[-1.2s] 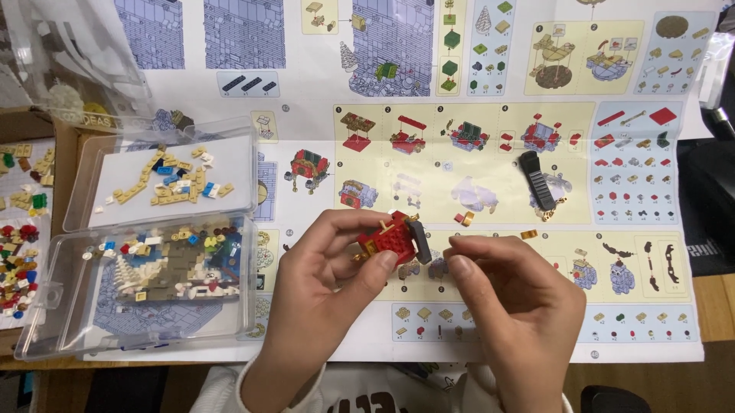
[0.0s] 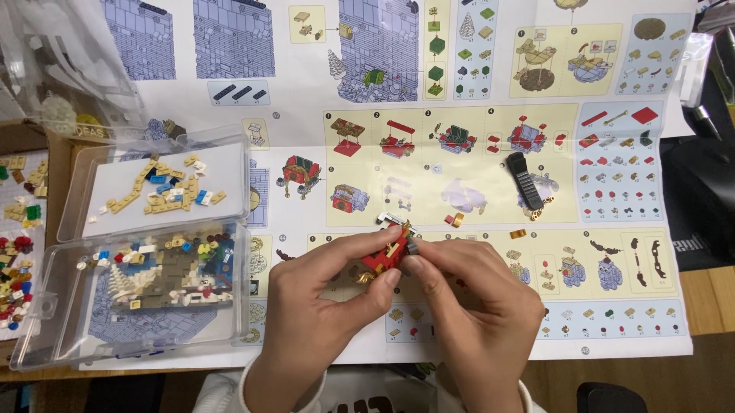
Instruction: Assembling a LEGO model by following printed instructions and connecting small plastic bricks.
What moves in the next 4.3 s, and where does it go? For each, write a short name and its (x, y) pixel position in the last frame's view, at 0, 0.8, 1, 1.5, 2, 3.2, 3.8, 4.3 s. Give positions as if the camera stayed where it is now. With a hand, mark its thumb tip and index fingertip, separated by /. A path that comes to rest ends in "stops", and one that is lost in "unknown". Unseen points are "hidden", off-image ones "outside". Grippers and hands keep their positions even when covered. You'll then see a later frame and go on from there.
red LEGO sleigh body: (386, 252) (382, 250) (385, 252) (384, 251) (381, 249) (347, 222) stops
dark gray LEGO sleigh runner: (411, 245) (430, 250) (425, 253) (418, 245) (411, 240) (374, 218) (367, 211) (371, 212)
dark gray LEGO sleigh runner: (393, 220) (393, 220) (393, 220) (393, 220) (393, 220) (393, 220) (429, 227) (472, 245)
left hand: (394, 274)/(393, 234) (385, 265)/(390, 225) (382, 264)/(390, 227) (390, 270)/(390, 231) (393, 270)/(386, 230) (346, 235)/(343, 200) (338, 237)/(335, 196) (343, 237)/(338, 197)
right hand: (414, 260)/(415, 246) (446, 247)/(434, 235) (439, 255)/(434, 239) (426, 255)/(427, 244) (419, 254)/(422, 237) (421, 248)/(427, 217) (433, 244)/(443, 226) (486, 256)/(466, 233)

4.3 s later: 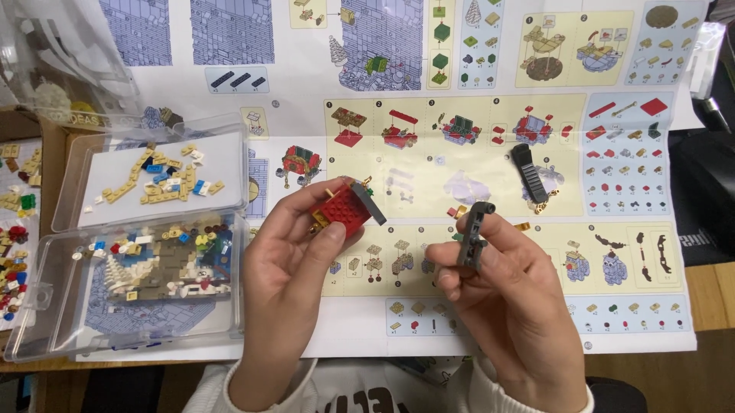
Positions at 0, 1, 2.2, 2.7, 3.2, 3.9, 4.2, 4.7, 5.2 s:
red LEGO sleigh body: (343, 209) (374, 222) (401, 218) (399, 216) (399, 215) (397, 213) (381, 212) (391, 235) (413, 256)
dark gray LEGO sleigh runner: (369, 203) (403, 216) (426, 215) (422, 212) (421, 211) (421, 209) (406, 208) (415, 246) (439, 267)
dark gray LEGO sleigh runner: (472, 237) (446, 265) (390, 241) (390, 239) (390, 237) (389, 239) (371, 237) (377, 251) (405, 271)
left hand: (339, 229)/(335, 188) (371, 250)/(368, 199) (390, 263)/(386, 205) (392, 261)/(383, 205) (389, 258)/(385, 204) (385, 258)/(382, 201) (360, 241)/(365, 194) (395, 258)/(388, 214) (414, 289)/(401, 245)
right hand: (486, 250)/(466, 226) (467, 266)/(469, 254) (414, 253)/(420, 229) (409, 251)/(414, 232) (409, 250)/(413, 231) (404, 253)/(412, 229) (452, 252)/(461, 225) (437, 273)/(434, 247) (433, 280)/(427, 238)

